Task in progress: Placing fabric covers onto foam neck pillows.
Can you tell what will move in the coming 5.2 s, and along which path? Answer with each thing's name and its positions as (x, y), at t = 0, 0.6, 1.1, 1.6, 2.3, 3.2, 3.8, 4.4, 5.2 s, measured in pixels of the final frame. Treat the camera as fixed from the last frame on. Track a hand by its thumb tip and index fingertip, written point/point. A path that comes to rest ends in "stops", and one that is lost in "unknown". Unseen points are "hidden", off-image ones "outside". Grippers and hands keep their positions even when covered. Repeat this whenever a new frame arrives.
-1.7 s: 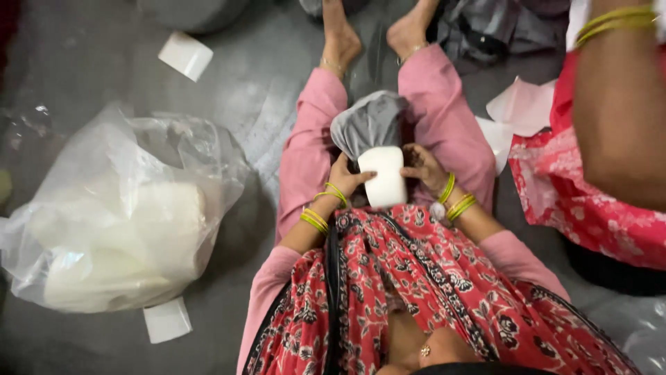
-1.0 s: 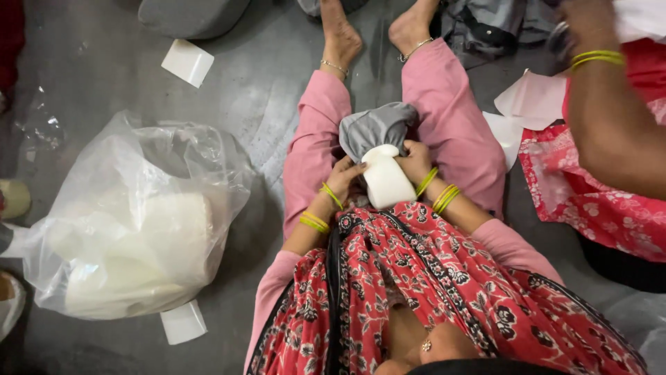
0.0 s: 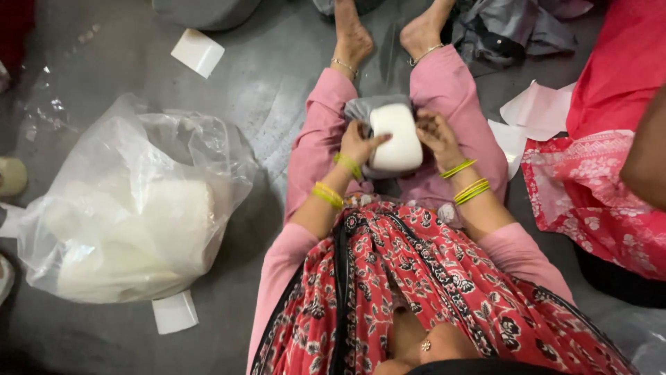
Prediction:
white foam neck pillow: (394, 139) (389, 95) (368, 146) (391, 176) (391, 193) (384, 187) (400, 189) (408, 209) (356, 191)
gray fabric pillow cover: (364, 112) (392, 151) (401, 128) (394, 125) (391, 141) (381, 131) (401, 137) (409, 158) (393, 145)
left hand: (390, 137)/(367, 124) (385, 112)/(362, 76) (357, 170)/(340, 148) (385, 177)/(369, 163) (380, 186)/(365, 188) (371, 164)/(364, 168) (378, 161)/(371, 128) (391, 194)/(387, 191) (365, 157)/(374, 110)
right hand: (415, 134)/(419, 115) (408, 103)/(409, 87) (426, 146)/(403, 115) (407, 149)/(420, 149) (396, 174)/(403, 165) (391, 160)/(402, 160) (414, 172)/(425, 164) (413, 181)/(417, 181) (413, 187)/(422, 159)

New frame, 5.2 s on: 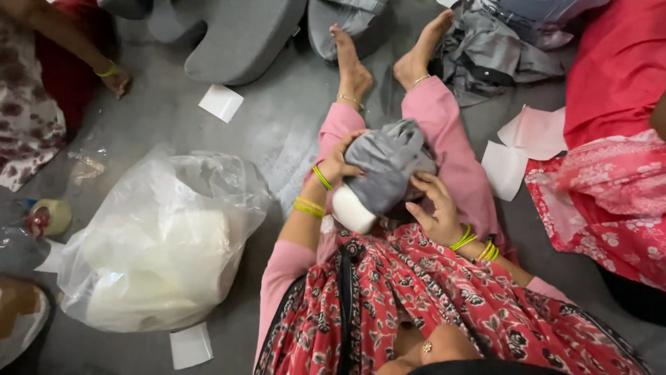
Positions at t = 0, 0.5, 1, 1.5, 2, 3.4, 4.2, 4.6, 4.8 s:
white foam neck pillow: (355, 209) (335, 222) (372, 138) (374, 134) (373, 137) (377, 119) (379, 138) (371, 144) (375, 134)
gray fabric pillow cover: (388, 165) (383, 196) (401, 165) (381, 188) (380, 192) (379, 158) (370, 185) (381, 188) (396, 175)
left hand: (363, 177)/(370, 134) (332, 219)/(354, 190) (361, 220)/(353, 195) (360, 197)/(365, 169) (367, 166)/(368, 145) (357, 122)/(357, 121) (340, 157)/(350, 163) (366, 164)/(364, 153) (355, 180)/(356, 163)
right hand: (409, 203)/(416, 177) (408, 210)/(407, 164) (458, 122)/(435, 115) (405, 193)/(405, 184) (396, 186)/(396, 164) (395, 132)/(400, 130) (395, 161)/(400, 161) (395, 154)/(394, 153) (424, 139)/(421, 139)

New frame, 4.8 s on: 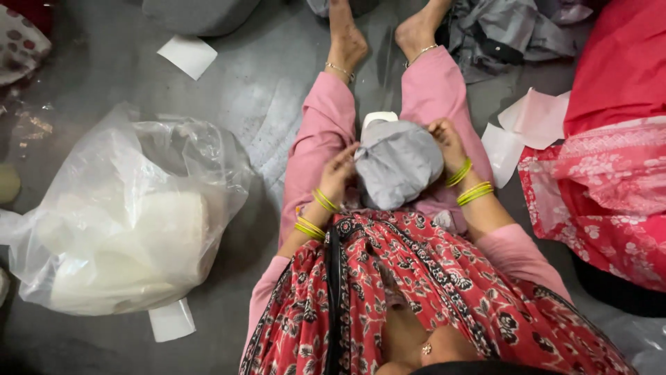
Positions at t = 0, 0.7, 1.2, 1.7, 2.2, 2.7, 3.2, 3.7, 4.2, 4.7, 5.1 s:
white foam neck pillow: (379, 119) (399, 120) (393, 133) (390, 138) (390, 146) (382, 153) hidden hidden hidden (389, 139) (407, 133)
gray fabric pillow cover: (398, 164) (391, 162) (379, 191) (376, 195) (371, 199) (367, 207) (377, 192) (383, 186) (397, 181) (412, 190) (409, 186)
left hand: (355, 166)/(357, 149) (384, 117)/(380, 117) (360, 150)/(376, 141) (381, 144)/(386, 129) (381, 151)/(380, 151) (374, 157)/(381, 162) (381, 143)/(380, 145) (380, 139)/(374, 140) (374, 133)/(371, 131) (388, 152)/(386, 148) (404, 137)/(400, 136)
right hand: (430, 127)/(426, 127) (420, 152)/(426, 155) (397, 164)/(399, 152) (396, 155)/(397, 154) (395, 153)/(402, 143) (381, 119)/(392, 128) (383, 185)/(389, 152) (385, 170)/(393, 143) (403, 141)/(408, 141) (409, 149)/(416, 150) (426, 144)/(425, 139)

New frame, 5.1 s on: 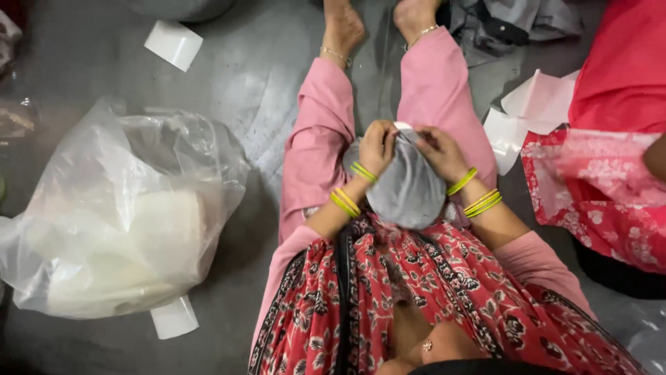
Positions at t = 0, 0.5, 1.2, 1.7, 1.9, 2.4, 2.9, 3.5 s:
white foam neck pillow: (402, 127) (378, 117) (383, 138) (382, 165) (382, 180) (385, 207) (390, 196) hidden
gray fabric pillow cover: (404, 181) (400, 169) (400, 186) (417, 204) (432, 210) (430, 217) (432, 198) (411, 170)
left hand: (398, 131)/(395, 130) (374, 147)/(366, 114) (378, 177)/(384, 136) (383, 200)/(384, 174) (390, 222)/(392, 192) (386, 241)/(380, 236) (393, 237)/(401, 178) (379, 138)/(375, 119)
right hand: (421, 138)/(420, 133) (413, 150)/(411, 110) (407, 172)/(403, 138) (387, 179)/(410, 170) (379, 193)/(405, 179) (409, 198)/(394, 189) (460, 184)/(445, 166) (431, 169)/(431, 148)

